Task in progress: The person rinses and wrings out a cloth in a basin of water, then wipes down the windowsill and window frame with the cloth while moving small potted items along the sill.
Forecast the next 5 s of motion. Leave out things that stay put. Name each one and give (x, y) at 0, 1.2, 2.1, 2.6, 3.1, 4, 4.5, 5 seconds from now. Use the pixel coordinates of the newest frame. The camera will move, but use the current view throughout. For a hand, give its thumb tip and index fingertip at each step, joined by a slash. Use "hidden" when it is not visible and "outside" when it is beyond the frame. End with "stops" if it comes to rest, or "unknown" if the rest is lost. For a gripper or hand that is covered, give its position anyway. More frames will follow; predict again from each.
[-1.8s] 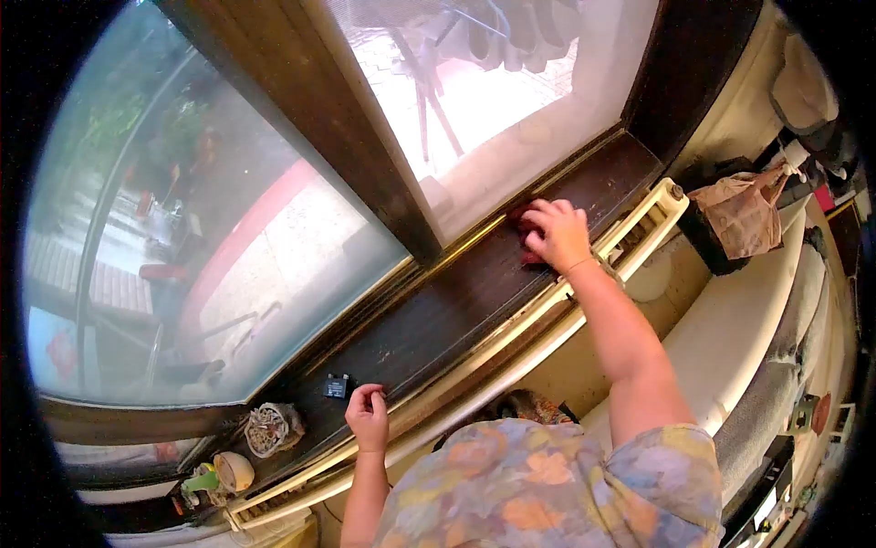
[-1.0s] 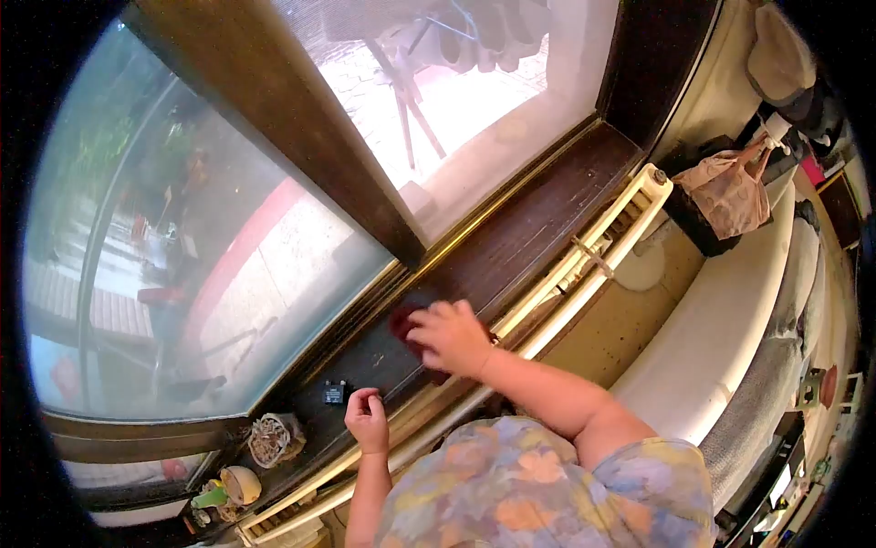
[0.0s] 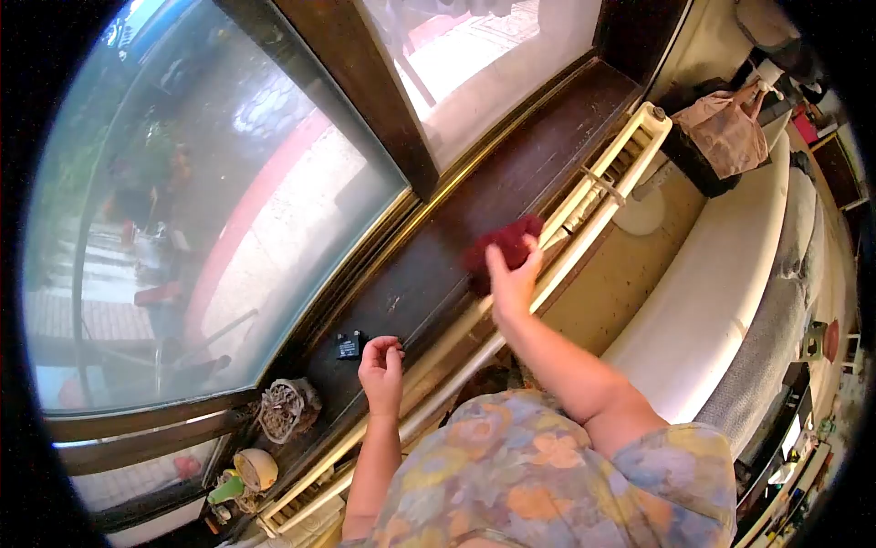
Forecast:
dark red cloth: (501, 249) (586, 153) (617, 120) (626, 77) (639, 106) (584, 127) (593, 97) (557, 164)
left hand: (393, 347)/(394, 342) (447, 275)/(448, 269) (470, 234)/(468, 232) stops
right hand: (490, 249)/(520, 238) (591, 130)/(613, 135) (616, 112)/(633, 106) (605, 79)/(602, 65) (635, 97)/(631, 83) (567, 140)/(548, 122) (593, 98)/(586, 74) (537, 177)/(517, 153)

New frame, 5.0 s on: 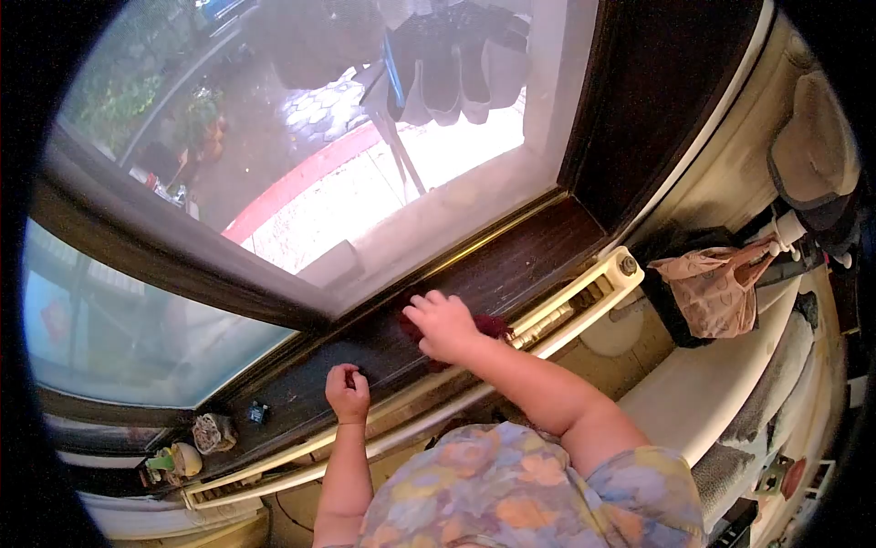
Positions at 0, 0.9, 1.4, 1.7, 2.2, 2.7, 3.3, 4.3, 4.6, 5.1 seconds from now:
dark red cloth: (452, 330) (498, 301) (571, 232) (588, 267) (759, 45) (712, 101) (604, 244) (643, 91) (608, 183) (593, 209)
right hand: (425, 339)/(412, 312) (472, 312)/(459, 294) (580, 243)/(574, 215) (596, 270)/(604, 244) unknown

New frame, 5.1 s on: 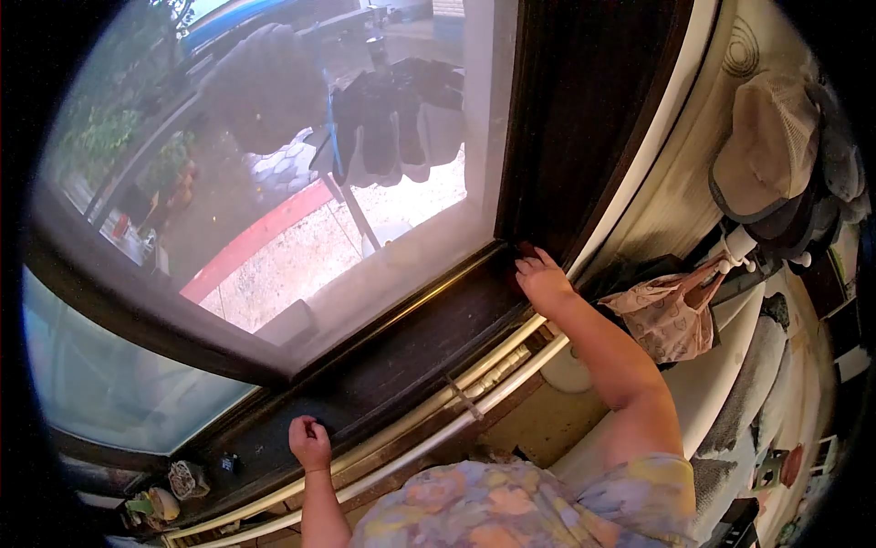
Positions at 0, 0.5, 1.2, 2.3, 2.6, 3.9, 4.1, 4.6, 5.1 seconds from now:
dark red cloth: (531, 258) (555, 290) (530, 330) (525, 314) (481, 343) (287, 517) (265, 531) (216, 515) (274, 488)
left hand: (311, 425)/(311, 423) (312, 423)/(311, 421) (310, 423)/(310, 420) (313, 422)/(312, 421) (315, 425)/(313, 420) (282, 528)/(278, 513) (259, 538)/(254, 533) (222, 513)/(216, 521) (290, 485)/(272, 488)
right hand: (536, 288)/(523, 276) (522, 284)/(506, 264) (546, 324)/(553, 305) (537, 298)/(552, 293) (491, 329)/(510, 323) (317, 511)/(296, 501) (326, 464)/(305, 458) (336, 444)/(324, 432) (339, 444)/(327, 432)

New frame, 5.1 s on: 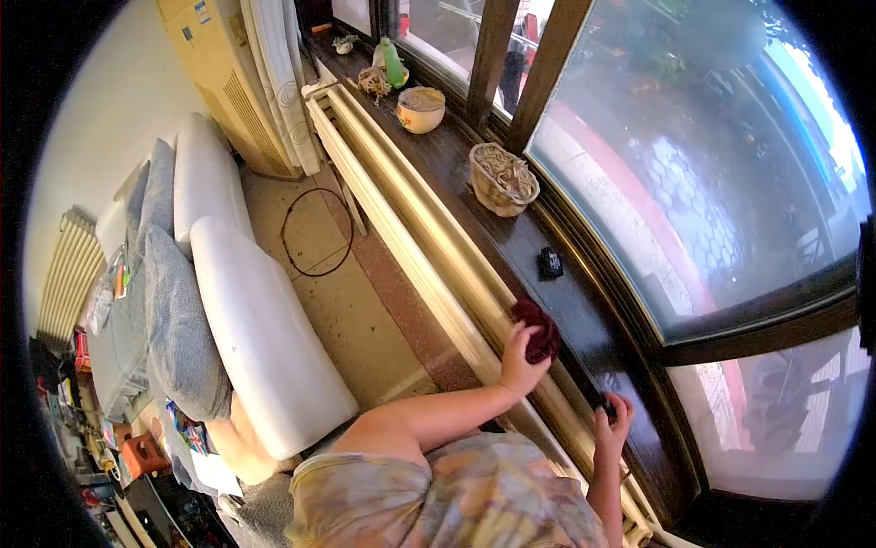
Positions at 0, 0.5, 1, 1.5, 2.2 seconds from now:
dark red cloth: (537, 330) (590, 450) (629, 438) (643, 511) (617, 533)
left hand: (548, 355)/(536, 328) (593, 461)/(603, 442) (619, 441)/(648, 415) (660, 481)/(654, 478) (619, 509)/(622, 504)
right hand: (600, 413)/(608, 399) (620, 421)/(620, 407) (645, 464)/(641, 439) (640, 537)/(661, 508) outside

